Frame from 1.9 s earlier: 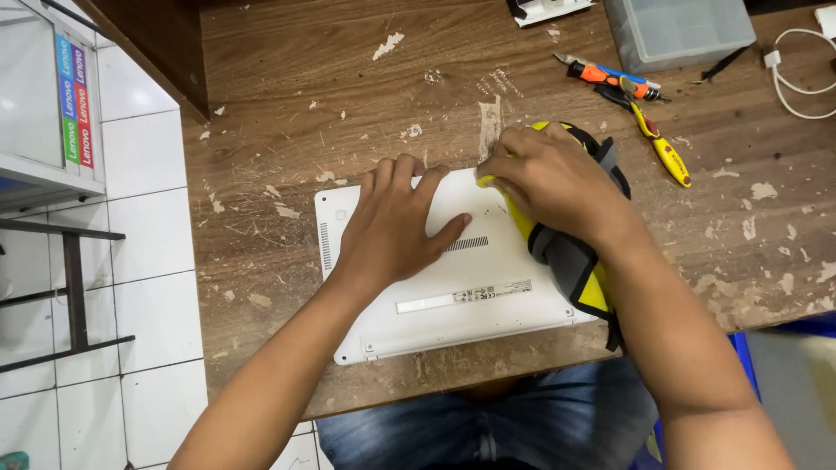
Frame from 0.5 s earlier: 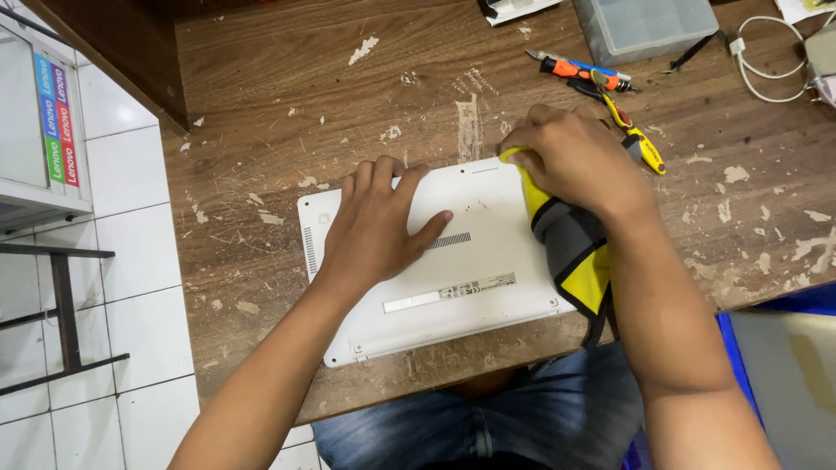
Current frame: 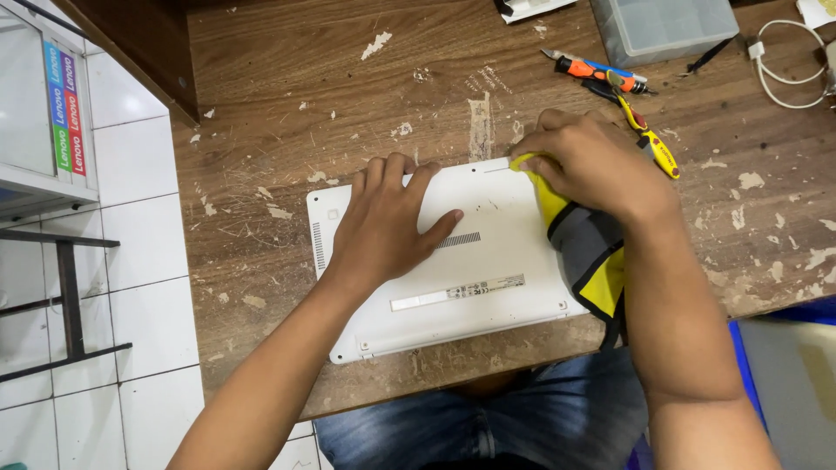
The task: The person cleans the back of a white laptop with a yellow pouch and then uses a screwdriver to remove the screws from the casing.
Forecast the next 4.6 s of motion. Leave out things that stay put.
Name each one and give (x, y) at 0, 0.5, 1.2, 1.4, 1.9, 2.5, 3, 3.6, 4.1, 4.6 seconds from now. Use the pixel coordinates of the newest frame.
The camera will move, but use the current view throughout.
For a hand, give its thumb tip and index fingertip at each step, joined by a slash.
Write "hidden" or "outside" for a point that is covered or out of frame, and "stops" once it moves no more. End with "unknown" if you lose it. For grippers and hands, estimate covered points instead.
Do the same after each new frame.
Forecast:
yellow and grey fabric pouch: (584, 235) (593, 236) (575, 230) (591, 237) (566, 232) (558, 242) (593, 234) (602, 227) (579, 228) (586, 219)
left hand: (453, 215)/(432, 170) (457, 213)/(433, 167) (452, 216)/(436, 168) (452, 216)/(436, 169) (440, 199)/(433, 172) (438, 197)/(433, 172) (439, 197)/(431, 169) (441, 200)/(431, 171) (437, 200)/(431, 171) (444, 200)/(431, 169)
right hand: (525, 165)/(520, 161) (536, 177)/(518, 182) (501, 215)/(491, 216) (528, 216)/(515, 219) (491, 195)/(489, 192) (493, 245)/(481, 253) (543, 159)/(529, 152) (561, 146)/(552, 148) (522, 156)/(513, 149) (530, 153)/(529, 127)

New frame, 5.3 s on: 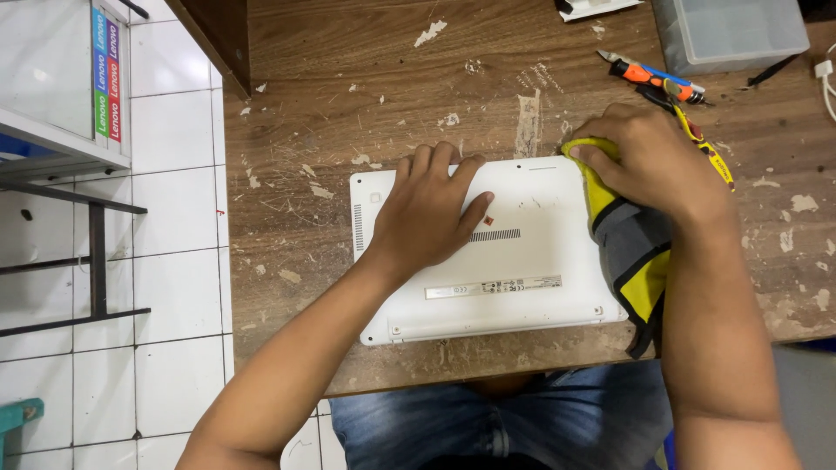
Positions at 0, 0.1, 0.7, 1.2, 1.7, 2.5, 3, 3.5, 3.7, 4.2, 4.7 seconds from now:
yellow and grey fabric pouch: (627, 230) (628, 231) (618, 230) (613, 230) (614, 227) (549, 200) (464, 195) (445, 201) (443, 200) (489, 196) (537, 198)
left hand: (488, 193)/(477, 162) (488, 195)/(476, 164) (489, 195)/(476, 164) (486, 191)/(479, 160) (423, 132)/(423, 118) (373, 102)/(408, 101) (298, 69)/(388, 72) (346, 77)/(391, 68) (343, 79)/(388, 68) (346, 80)/(389, 69) (356, 86)/(393, 69)
right hand: (578, 150)/(580, 146) (576, 151)/(575, 145) (561, 154)/(549, 149) (554, 156)/(542, 150) (556, 157)/(547, 150) (462, 161)/(457, 159) (369, 173)/(377, 169) (359, 208)/(369, 211) (354, 193)/(359, 191) (400, 170)/(404, 167) (467, 152)/(469, 165)

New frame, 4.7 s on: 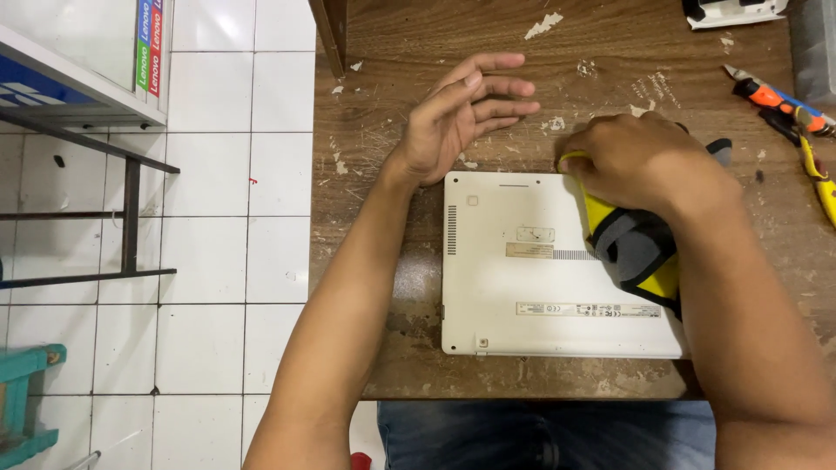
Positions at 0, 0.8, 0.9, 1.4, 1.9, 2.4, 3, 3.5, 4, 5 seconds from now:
yellow and grey fabric pouch: (645, 219) (593, 215) (581, 216) (550, 235) (549, 219) (530, 234) (549, 238) (567, 249) (594, 236) (596, 239)
left hand: (481, 79)/(521, 63) (480, 81)/(518, 62) (482, 80)/(519, 64) (481, 83)/(519, 64) (482, 73)/(513, 65) (485, 79)/(513, 67) (509, 99)/(527, 92) (516, 113)/(521, 115) (543, 142)/(559, 134) (533, 130)/(546, 119)
right hand: (574, 161)/(567, 173) (487, 184)/(480, 183) (475, 194)/(469, 194) (446, 269)/(452, 272) (442, 194)/(454, 203) (429, 270)/(457, 268) (443, 258)/(452, 249) (472, 274)/(475, 275) (499, 193)/(512, 180) (497, 187)/(503, 175)

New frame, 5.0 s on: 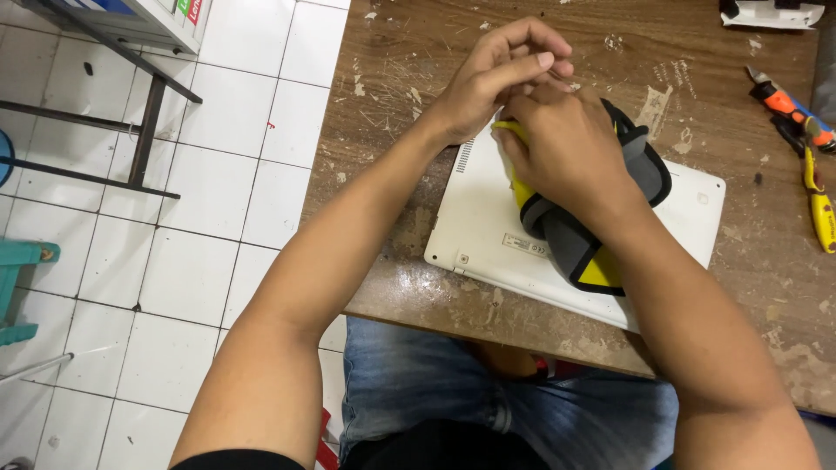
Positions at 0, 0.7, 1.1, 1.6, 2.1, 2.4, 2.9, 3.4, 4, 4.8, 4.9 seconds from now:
yellow and grey fabric pouch: (590, 196) (567, 202) (539, 213) (553, 196) (546, 204) (529, 224) (525, 231) (637, 279) (748, 335) (776, 348) (777, 348)
left hand: (551, 62)/(566, 56) (554, 67)/(569, 58) (552, 67)/(566, 60) (534, 35)/(567, 45) (549, 52)/(572, 50) (559, 69)/(575, 60) (574, 106)/(575, 93) (574, 159)/(579, 152) (604, 231)/(623, 197) (569, 321)/(643, 283) (563, 322)/(635, 280)
right hand: (506, 129)/(514, 119) (473, 174)/(468, 170) (448, 215)/(440, 220) (473, 138)/(469, 146) (448, 192)/(460, 198) (434, 253)/(442, 253) (442, 287)/(455, 274) (536, 317)/(529, 307) (685, 343)/(658, 337) (692, 302)/(691, 292) (700, 304)/(704, 278)

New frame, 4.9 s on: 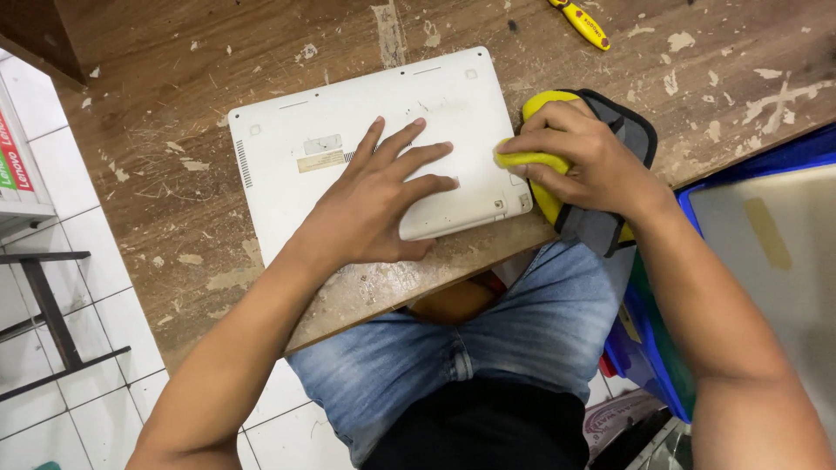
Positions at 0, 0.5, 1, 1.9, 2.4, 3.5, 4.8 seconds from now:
yellow and grey fabric pouch: (588, 167) (590, 171) (596, 171) (461, 181) (381, 219) (546, 166) (391, 117)
white laptop: (379, 158) (369, 139) (369, 142) (357, 148) stops
left hand: (426, 257)/(453, 185) (408, 194)/(414, 186) (348, 126)/(370, 116) (313, 113)/(336, 100) (303, 111)/(333, 99) (323, 121)/(350, 100) (224, 52)/(250, 46)
right hand: (516, 170)/(502, 147) (516, 171)/(510, 166) (521, 178)/(517, 171) (380, 195)/(367, 204) (297, 245)/(293, 259) (481, 151)/(465, 153) (314, 115)/(292, 123)

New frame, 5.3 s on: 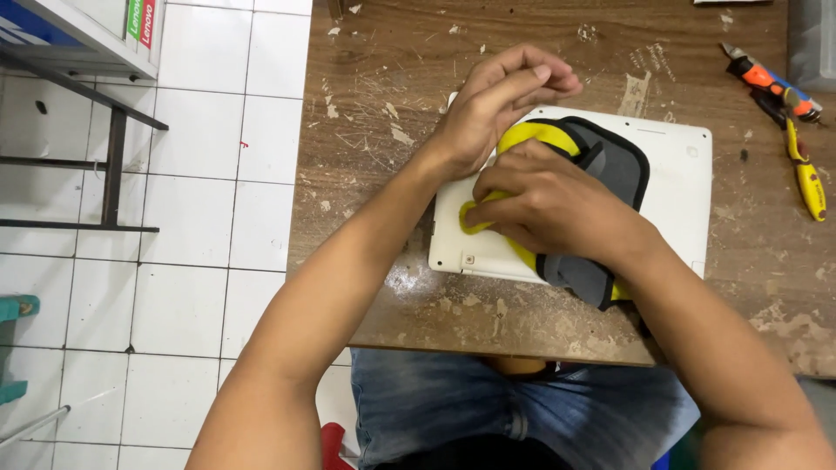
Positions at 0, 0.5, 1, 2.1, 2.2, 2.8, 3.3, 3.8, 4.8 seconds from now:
yellow and grey fabric pouch: (577, 205) (657, 219) (664, 209) (662, 208) (663, 207) (667, 209) (672, 213) (691, 220) (691, 221)
left hand: (545, 74)/(566, 77) (558, 85)/(578, 86) (564, 91)/(582, 90) (570, 105)/(586, 96) (571, 105)/(586, 96) (571, 105)/(586, 97) (573, 100)/(589, 92) (576, 108)/(591, 99) (574, 110)/(587, 98)
right hand: (482, 218)/(469, 226) (574, 230)/(556, 235) (571, 180)/(552, 179) (578, 176)/(551, 175) (570, 180)/(553, 177) (571, 182)/(554, 182) (576, 214)/(559, 210) (632, 201)/(608, 205) (622, 202)/(602, 203)

